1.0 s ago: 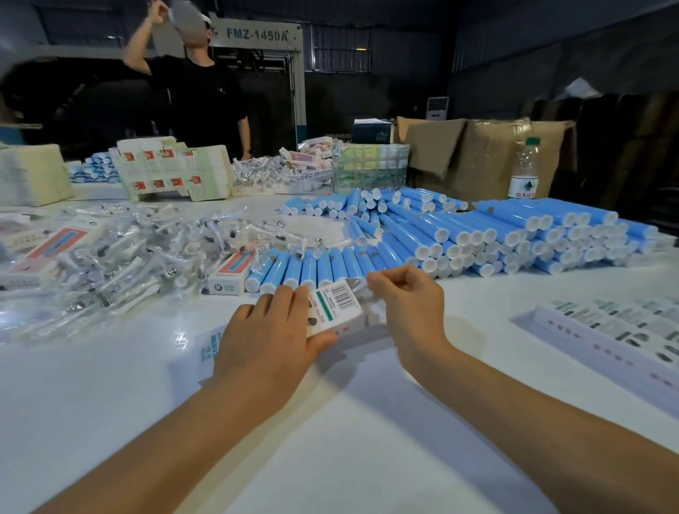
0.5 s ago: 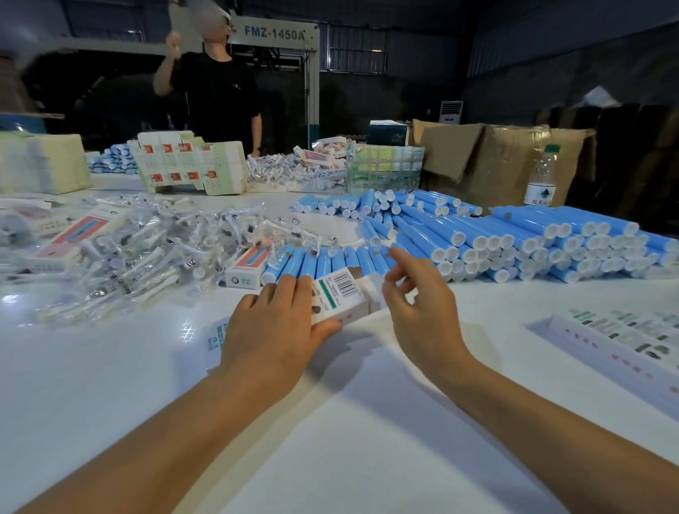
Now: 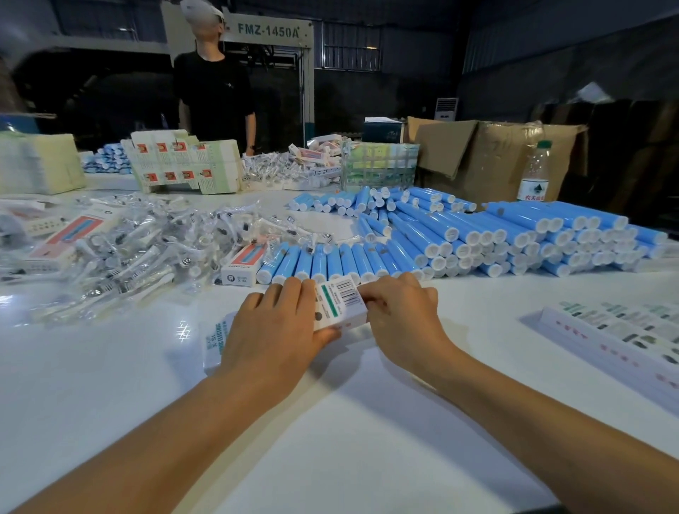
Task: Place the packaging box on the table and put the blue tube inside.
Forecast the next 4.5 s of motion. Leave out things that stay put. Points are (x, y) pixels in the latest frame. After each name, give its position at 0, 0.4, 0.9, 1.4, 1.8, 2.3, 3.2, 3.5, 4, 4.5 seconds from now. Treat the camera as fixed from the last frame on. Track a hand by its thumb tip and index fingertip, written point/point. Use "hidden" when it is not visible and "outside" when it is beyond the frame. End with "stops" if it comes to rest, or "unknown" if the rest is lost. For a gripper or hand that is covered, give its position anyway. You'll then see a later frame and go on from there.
left hand: (342, 323)/(315, 271) (340, 324)/(315, 271) (345, 323)/(318, 268) (346, 326)/(332, 274) (326, 338)/(301, 288) (330, 340)/(303, 288) (316, 342)/(287, 291) (315, 343)/(289, 286) (317, 338)/(287, 289) (319, 337)/(282, 293)
right hand: (377, 292)/(347, 299) (375, 297)/(350, 291) (357, 285)/(351, 291) (342, 302)/(354, 271) (360, 292)/(342, 289) (366, 298)/(350, 278) (358, 300)/(352, 317) (361, 314)/(361, 321) (358, 305)/(351, 304) (351, 295)/(353, 301)

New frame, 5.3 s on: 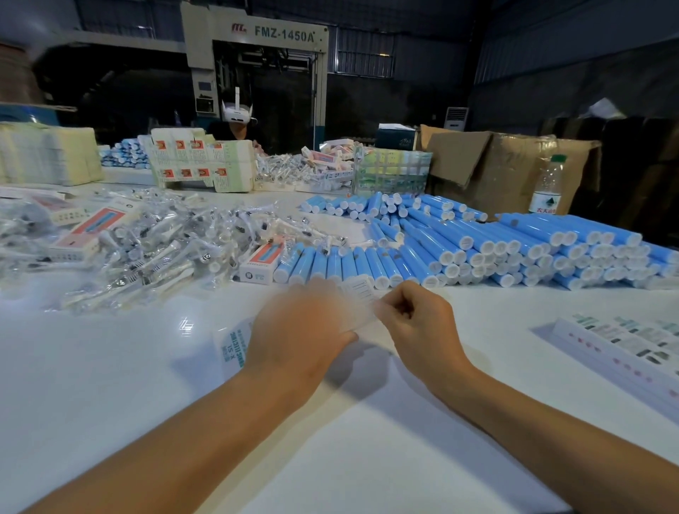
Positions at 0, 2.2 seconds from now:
white and green packaging box with barcode: (297, 325) (649, 373)
left hand: (343, 345)/(312, 291) (367, 352)/(378, 346)
right hand: (372, 300)/(380, 313) (653, 379)/(666, 367)

